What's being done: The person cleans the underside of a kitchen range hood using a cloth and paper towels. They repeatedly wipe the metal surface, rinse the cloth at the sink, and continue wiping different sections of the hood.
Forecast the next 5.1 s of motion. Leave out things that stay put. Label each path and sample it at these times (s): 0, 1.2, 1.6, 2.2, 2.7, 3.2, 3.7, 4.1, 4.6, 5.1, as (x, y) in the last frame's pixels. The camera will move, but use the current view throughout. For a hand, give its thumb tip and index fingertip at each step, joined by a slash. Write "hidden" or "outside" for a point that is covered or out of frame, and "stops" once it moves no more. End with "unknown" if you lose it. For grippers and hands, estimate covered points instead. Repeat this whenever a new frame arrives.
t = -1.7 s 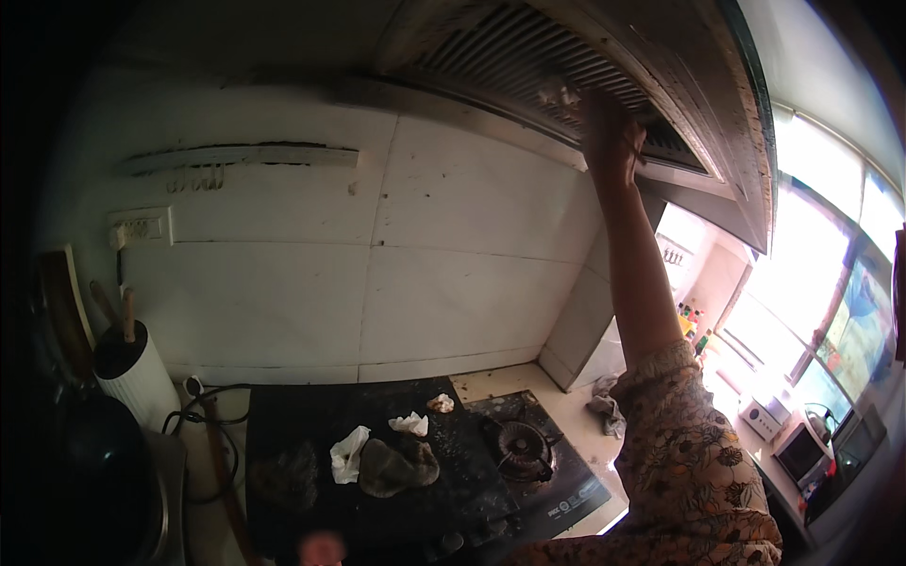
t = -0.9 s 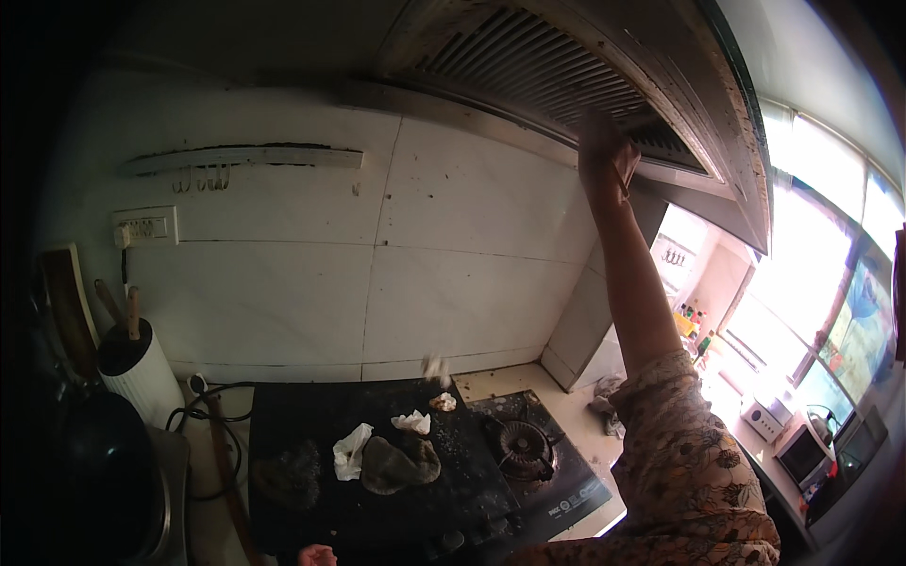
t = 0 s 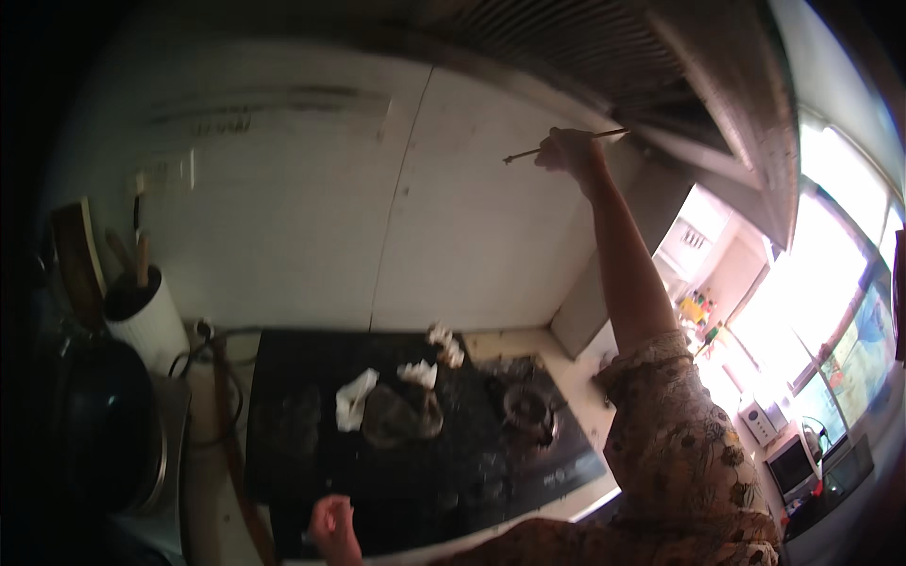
gray-brown cloth: (401, 413) (439, 467) (479, 470) (436, 330) (401, 396) (452, 367) (445, 363) (453, 354) (477, 331) (503, 336)
wooden chopstick: (563, 144) hidden (524, 421) hidden hidden hidden hidden hidden hidden hidden
small stained paper towel wad: (450, 355) (450, 355) (450, 355) (450, 355) (429, 432) (461, 435) hidden hidden hidden hidden
crumpled white paper towel: (418, 374) (418, 374) (418, 374) (418, 374) (390, 416) hidden hidden hidden hidden hidden
large white paper towel: (354, 399) (354, 399) (354, 399) (354, 399) (365, 390) (398, 414) (379, 544) outside hidden hidden
left hand: (342, 505)/(342, 502) (419, 505)/(398, 484) (468, 497)/(451, 479) (400, 428)/(347, 388) (402, 429)/(364, 387) (454, 432)/(433, 408) (398, 558)/(335, 515) outside unknown
right hand: (566, 127)/(557, 143) (472, 455)/(465, 438) (494, 464)/(488, 447) (442, 333)/(430, 321) (411, 400)/(392, 390) (456, 383)/(447, 363) (446, 373)/(441, 351) (447, 354)/(442, 331) (471, 332)/(461, 317) (520, 327)/(500, 317)

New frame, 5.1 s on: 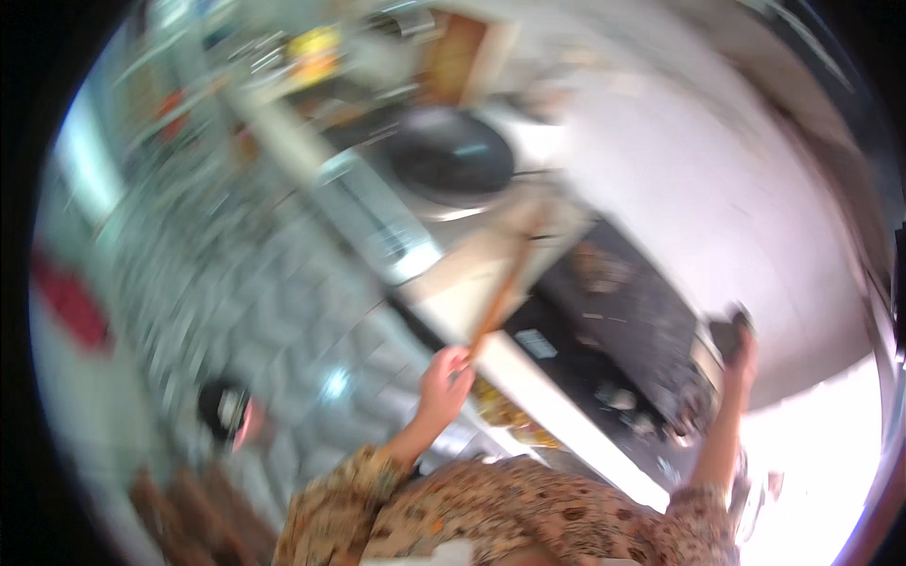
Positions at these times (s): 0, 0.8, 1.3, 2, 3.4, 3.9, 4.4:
gray-brown cloth: (728, 334) (860, 201) (828, 188) (854, 181) (831, 142) (825, 129) (822, 130)
left hand: (469, 374)/(465, 360) (605, 343)/(608, 340) (611, 315)/(612, 314) (608, 316)/(608, 313) stops
right hand: (744, 333)/(736, 321) (863, 197)/(878, 203) (833, 195)/(841, 191) (851, 176)/(862, 175) (841, 147)/(851, 152) (818, 137)/(831, 138) (846, 151)/(846, 146)

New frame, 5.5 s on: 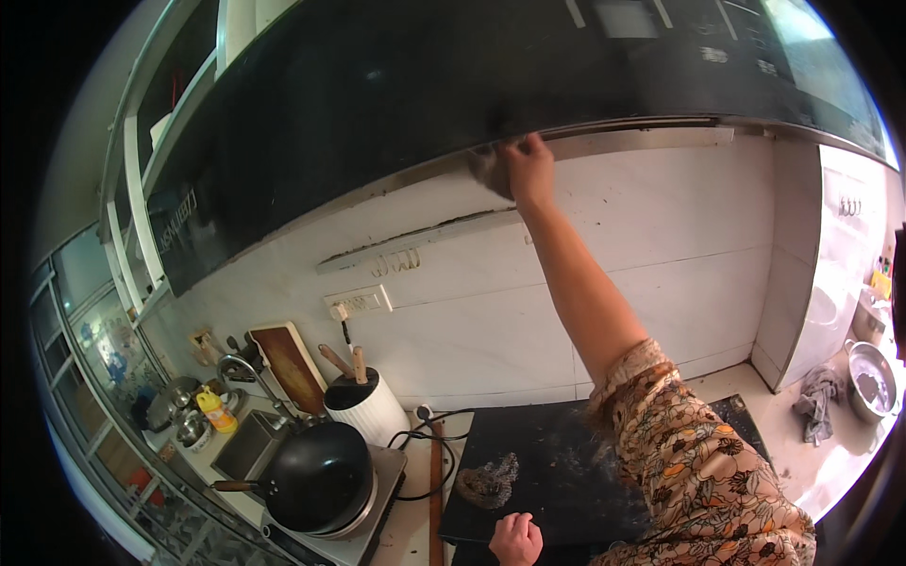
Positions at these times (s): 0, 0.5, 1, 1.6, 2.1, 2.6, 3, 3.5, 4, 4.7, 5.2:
gray-brown cloth: (493, 167) (418, 198) (457, 165) (468, 154) (455, 185) (451, 218) (442, 182) (560, 120) (632, 152) (551, 69) (565, 91)
left hand: (531, 520)/(530, 516) (182, 303)/(155, 240) (279, 43)/(283, 11) (264, 53)/(277, 18) (269, 51)/(280, 11) (256, 53)/(257, 22) (251, 130)/(239, 39) (261, 110)/(255, 20) (263, 114)/(220, 16) (293, 88)/(272, 7) (254, 101)/(248, 15)
right hand: (497, 136)/(503, 128) (442, 135)/(463, 113) (476, 128)/(487, 124) (461, 125)/(498, 89) (467, 114)/(469, 125) (474, 133)/(480, 130) (476, 103)/(491, 79) (621, 90)/(596, 80) (660, 121)/(658, 100) (586, 46)/(614, 43) (614, 45)/(616, 41)

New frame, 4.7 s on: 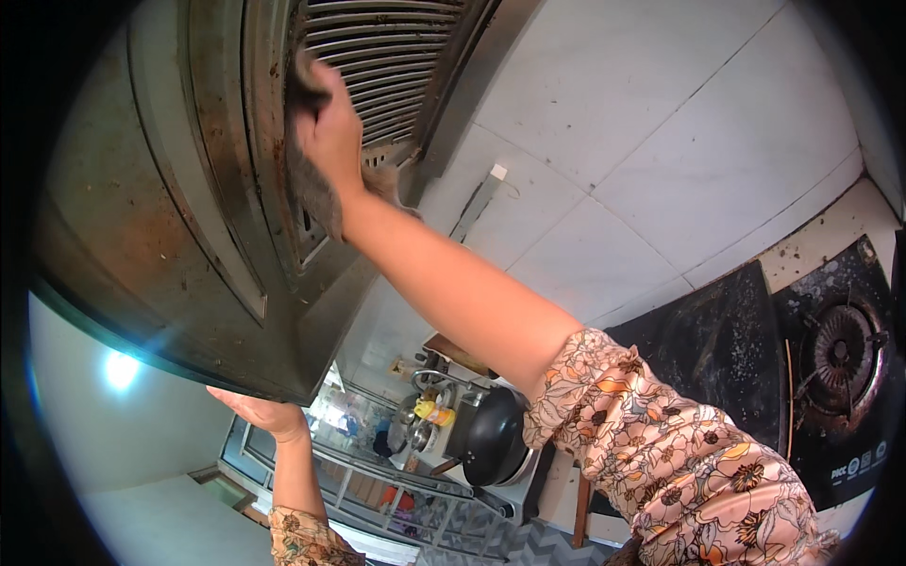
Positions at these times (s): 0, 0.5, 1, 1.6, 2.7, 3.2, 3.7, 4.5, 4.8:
gray-brown cloth: (311, 170) (318, 198) (524, 344) (766, 353) (505, 9) outside (533, 66) (581, 491) (559, 530)
left hand: (252, 380)/(221, 359) (252, 384)/(221, 366) (232, 365)/(218, 342) (623, 500)/(605, 478) (678, 451)/(670, 441) (680, 449)/(672, 440) (685, 451)/(675, 441) (567, 502)/(582, 479) (552, 538)/(558, 522)
right hand: (306, 110)/(316, 66) (293, 114)/(297, 92) (483, 293)/(457, 293) (723, 309)/(720, 297) outside outside (454, 44)/(460, 32) (560, 470)/(559, 457) (557, 520)/(545, 500)

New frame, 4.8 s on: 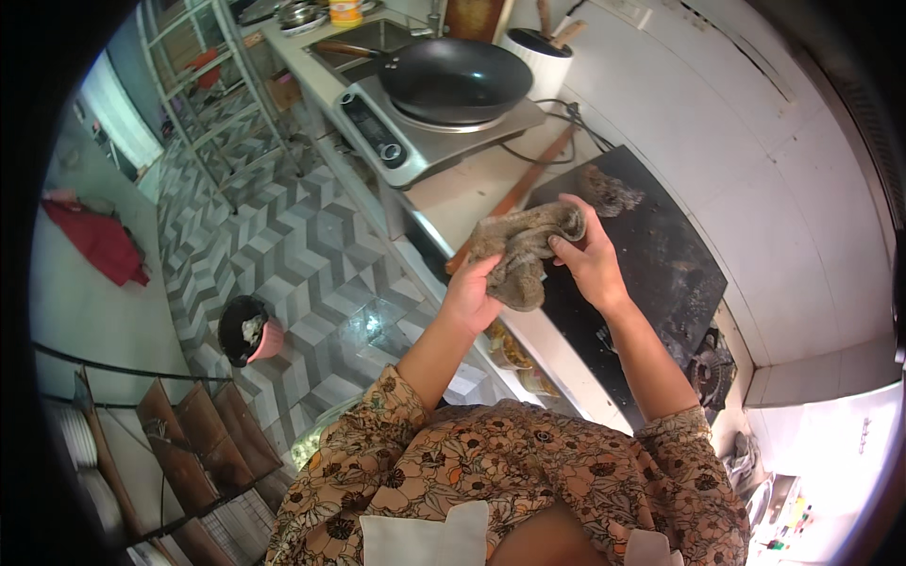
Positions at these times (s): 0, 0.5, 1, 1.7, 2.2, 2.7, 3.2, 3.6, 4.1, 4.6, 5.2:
gray-brown cloth: (521, 248) (287, 206) (245, 161) (259, 83) (330, 40) (354, 33) (377, 43) (388, 47) (391, 40) (378, 34) (374, 53)
left hand: (496, 248)/(512, 234) (267, 200)/(287, 182) (229, 163)/(245, 150) (250, 82)/(262, 76) (323, 32)/(336, 32) (348, 29)/(361, 25) (378, 36)/(386, 36) (390, 38)/(398, 41) (394, 31)/(400, 34) (381, 30)/(391, 32) (386, 32)/(388, 52)
right hand: (553, 240)/(556, 204) (298, 208)/(304, 191) (249, 130)/(253, 129) (266, 65)/(270, 66) (382, 12)/(390, 13) outside outside (418, 35)/(425, 38) (399, 27)/(407, 26) (371, 33)/(375, 36) (390, 40)/(391, 43)

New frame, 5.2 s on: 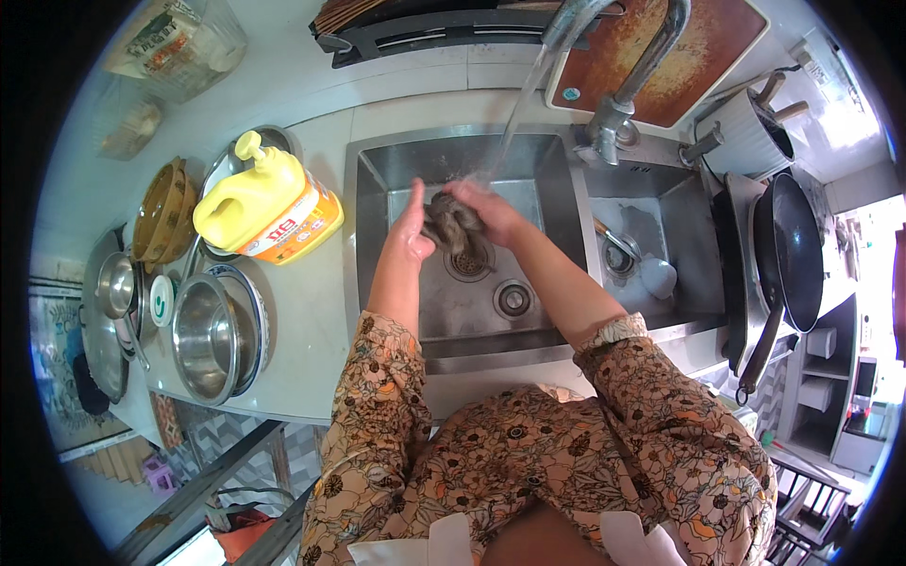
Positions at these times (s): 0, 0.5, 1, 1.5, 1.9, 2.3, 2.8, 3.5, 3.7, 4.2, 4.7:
gray-brown cloth: (456, 231) (469, 213) (457, 201) (477, 216) (477, 224) (476, 231) (449, 207) (480, 200) (447, 223) (492, 226) (482, 223)
left hand: (415, 176)/(451, 200) (454, 207)/(464, 208) (416, 182)/(436, 179) (447, 187)/(471, 194) (460, 210)/(476, 211) (460, 199)/(480, 209) (412, 180)/(421, 198) (450, 181)/(478, 182) (446, 199)/(467, 203) (470, 184)/(500, 197) (485, 204)/(490, 211)
right hand: (459, 185)/(451, 186) (459, 183)/(462, 195) (478, 176)/(466, 181) (482, 187)/(470, 193) (442, 218)/(448, 224) (467, 189)/(471, 199) (451, 306)/(451, 311) (506, 179)/(505, 177) (448, 216)/(459, 201) (492, 188)/(486, 202) (471, 180)/(475, 184)

